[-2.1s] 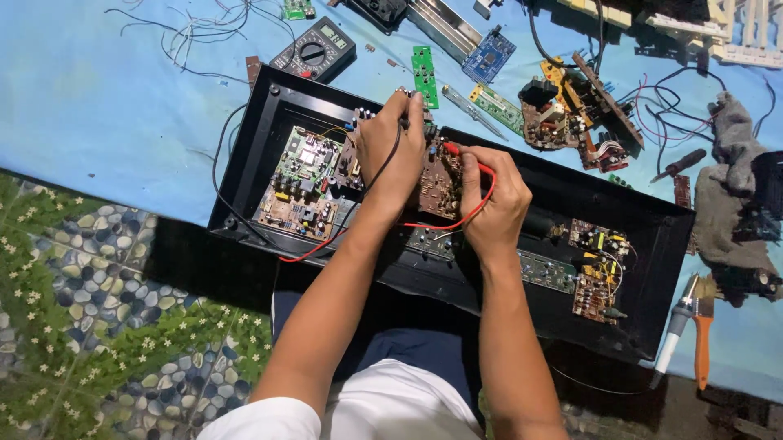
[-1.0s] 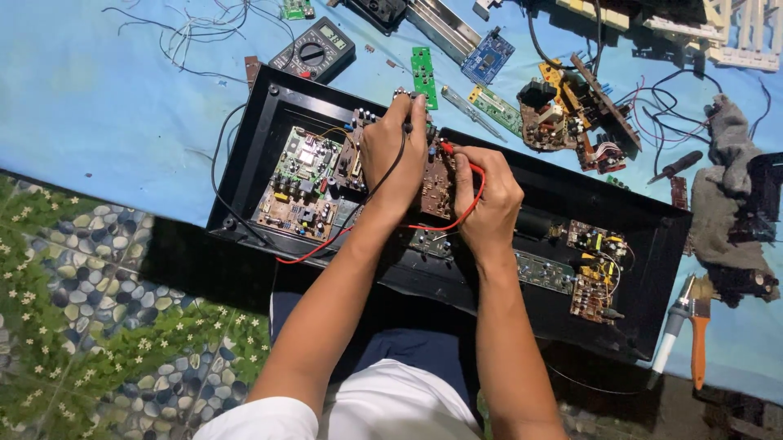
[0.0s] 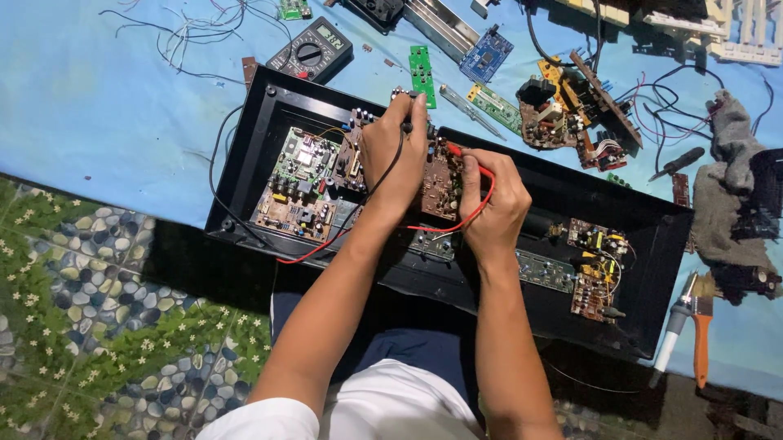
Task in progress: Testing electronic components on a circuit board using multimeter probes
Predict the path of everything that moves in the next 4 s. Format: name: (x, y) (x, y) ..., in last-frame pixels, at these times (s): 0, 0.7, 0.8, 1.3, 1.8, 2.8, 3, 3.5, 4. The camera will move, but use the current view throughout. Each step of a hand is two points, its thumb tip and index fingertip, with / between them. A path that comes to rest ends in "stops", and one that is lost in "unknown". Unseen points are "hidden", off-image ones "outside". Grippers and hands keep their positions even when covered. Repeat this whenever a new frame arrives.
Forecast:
black multimeter probe: (406, 123) (412, 123) (415, 125) (426, 130) (435, 133) (440, 143) (438, 143) (431, 140) (432, 140)
left hand: (419, 94)/(417, 122) (427, 91)/(427, 122) (428, 90)/(430, 123) (440, 103)/(433, 128) (447, 106)/(437, 132) (455, 114)/(442, 142) (453, 114)/(441, 142) (445, 111)/(436, 142) (446, 113)/(436, 141)

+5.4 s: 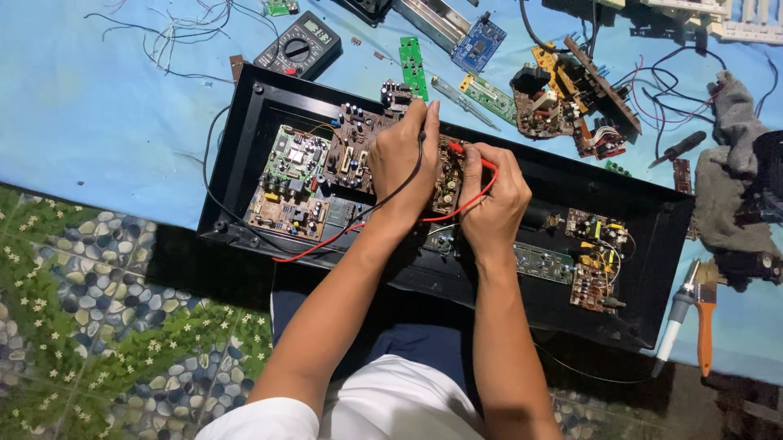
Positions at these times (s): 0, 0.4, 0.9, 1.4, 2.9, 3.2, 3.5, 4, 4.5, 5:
red multimeter probe: (458, 148) (457, 150) (458, 147) (458, 153) (443, 157) stops
black multimeter probe: (421, 134) (421, 135) (421, 133) (407, 140) (405, 154) stops
left hand: (436, 105)/(428, 135) (434, 105)/(427, 134) (434, 101)/(427, 131) (421, 107)/(419, 136) (419, 124)/(414, 151) (419, 122)/(414, 152) (420, 121)/(418, 151) (420, 120)/(418, 148) (421, 122)/(418, 148) (422, 123)/(417, 155)
right hand: (472, 149)/(467, 151) (473, 149)/(466, 152) (472, 148)/(466, 151) (475, 155)/(469, 158) (457, 157)/(452, 161) stops

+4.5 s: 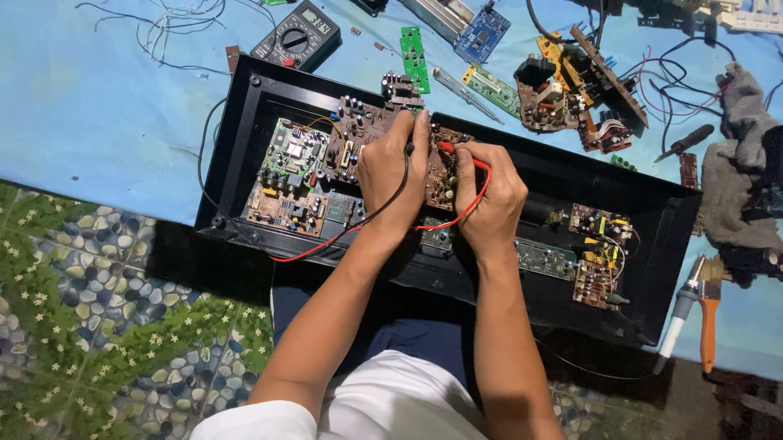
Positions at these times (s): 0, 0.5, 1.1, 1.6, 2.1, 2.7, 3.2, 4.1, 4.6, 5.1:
left hand: (424, 115)/(421, 142) (425, 117)/(419, 148) (426, 118)/(419, 149) (426, 119)/(421, 150) (427, 120)/(421, 149) (427, 120)/(422, 151) (428, 120)/(420, 152) (430, 123)/(422, 155) stops

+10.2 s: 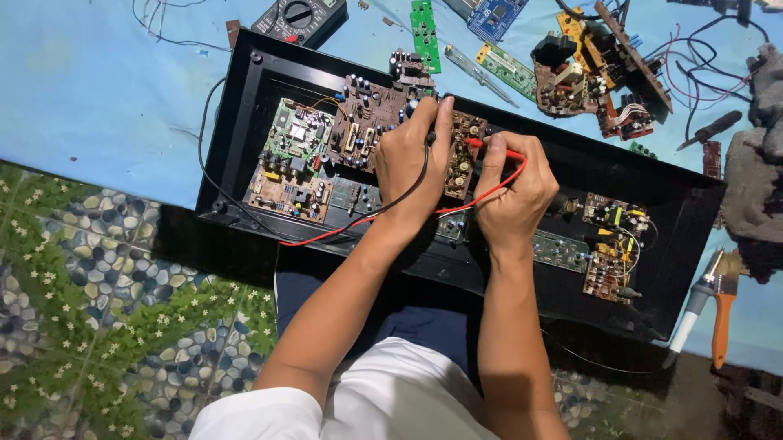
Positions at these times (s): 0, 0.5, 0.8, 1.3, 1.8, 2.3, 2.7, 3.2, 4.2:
red multimeter probe: (477, 143) (476, 144) (477, 146) (477, 146) (476, 146) (480, 142) (479, 142) (486, 134) (485, 125)
black multimeter probe: (429, 137) (431, 137) (430, 138) (431, 138) (429, 140) (433, 134) (433, 136) (429, 134) (444, 109)
left hand: (449, 102)/(438, 136) (448, 102)/(439, 137) (448, 102)/(440, 136) (451, 103)/(440, 138) (450, 105)/(438, 141) (450, 101)/(442, 135) (452, 104)/(441, 138) (448, 100)/(439, 137) (461, 79)/(448, 101)
right hand: (499, 138)/(489, 147) (497, 138)/(487, 146) (500, 139)/(489, 147) (501, 137)/(490, 148) (500, 139)/(489, 147) (501, 137)/(491, 145) (502, 138)/(491, 144) (507, 135)/(496, 139) (502, 127)/(500, 129)

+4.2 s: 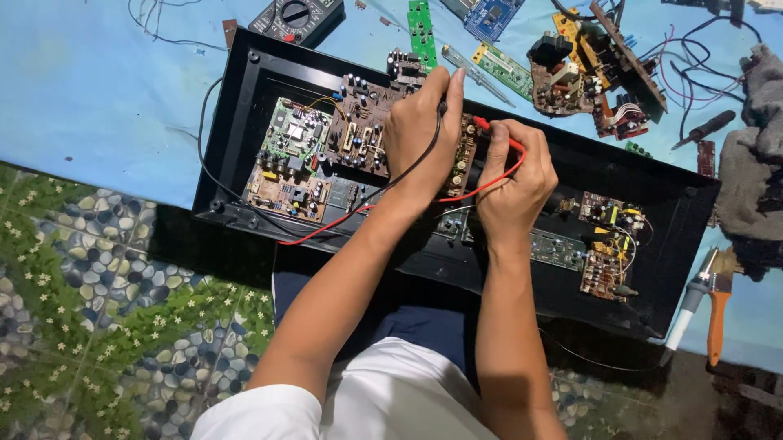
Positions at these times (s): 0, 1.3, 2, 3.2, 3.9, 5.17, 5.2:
black multimeter probe: (442, 108) (447, 107) (448, 108) (443, 117) (448, 119) (439, 123) (439, 124)
left hand: (458, 78)/(446, 99) (463, 77)/(449, 97) (465, 79)/(451, 98) (460, 87)/(445, 108) (465, 89)/(448, 111) (457, 94)/(443, 115) (457, 94)/(443, 115)

